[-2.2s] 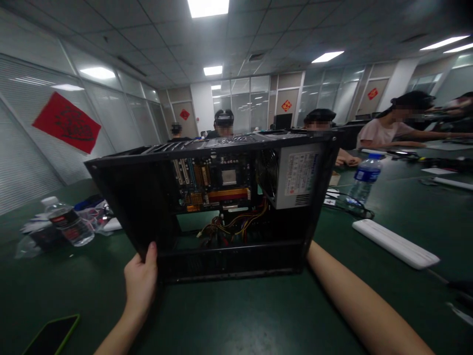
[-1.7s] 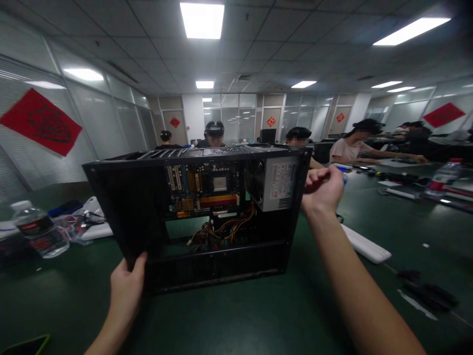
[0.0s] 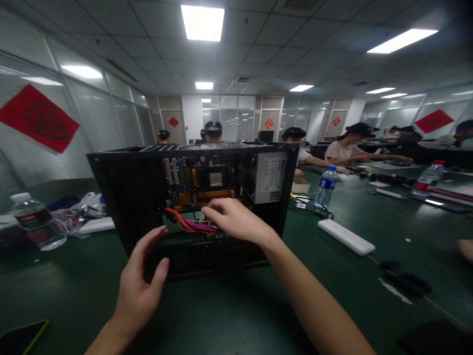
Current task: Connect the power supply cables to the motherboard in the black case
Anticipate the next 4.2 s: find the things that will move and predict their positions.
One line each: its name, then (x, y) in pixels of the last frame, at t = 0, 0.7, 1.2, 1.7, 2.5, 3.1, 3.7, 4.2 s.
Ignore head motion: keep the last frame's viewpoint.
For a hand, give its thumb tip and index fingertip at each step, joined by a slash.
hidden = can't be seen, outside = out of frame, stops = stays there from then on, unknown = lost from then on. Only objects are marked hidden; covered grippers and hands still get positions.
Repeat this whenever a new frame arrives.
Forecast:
multicolored power cable bundle with black connector: (194, 224) (198, 208) (212, 216) (212, 210) stops
left hand: (166, 253)/(158, 231) (194, 202)/(194, 184) (202, 213)/(204, 194) (202, 210)/(203, 195) (195, 207)/(196, 194) (195, 208)/(199, 196) (198, 210)/(199, 200) (204, 213)/(205, 200)
right hand: (202, 211)/(209, 222) (203, 215)/(201, 215) (203, 207)/(205, 213) (201, 205)/(201, 209) (199, 207)/(197, 206) (202, 206)/(199, 205) (202, 208)/(200, 208) (204, 206)/(203, 208)

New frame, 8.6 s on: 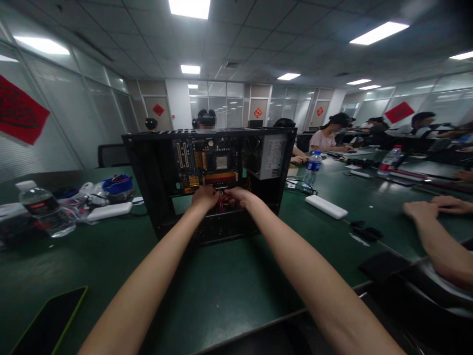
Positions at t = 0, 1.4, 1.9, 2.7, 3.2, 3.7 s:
left hand: (220, 192)/(217, 197) (218, 190)/(216, 195) (218, 190)/(214, 194) (219, 189)/(214, 194) (214, 188)/(211, 192) (213, 209)/(210, 211)

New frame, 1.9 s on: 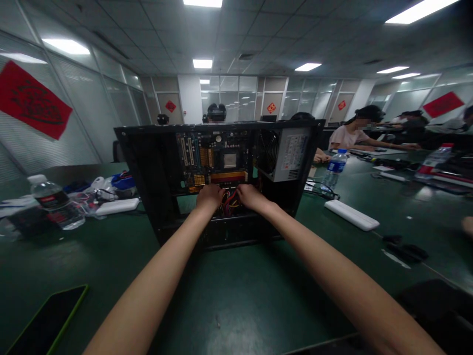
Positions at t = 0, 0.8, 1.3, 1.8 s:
left hand: (225, 190)/(221, 195) (226, 190)/(220, 194) (220, 188)/(218, 193) (218, 212)/(216, 213)

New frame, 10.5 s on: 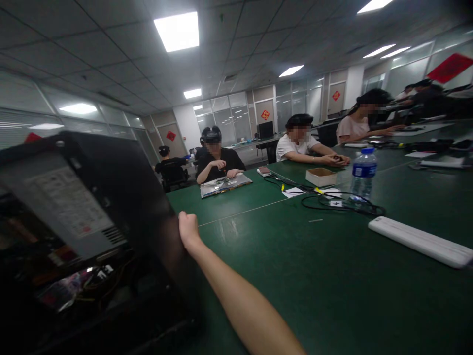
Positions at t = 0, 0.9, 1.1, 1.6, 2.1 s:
black open computer case: (89, 247) hidden hidden hidden (193, 248)
multicolored power cable bundle with black connector: (100, 288) (100, 288) (100, 288) (100, 288) (240, 248)

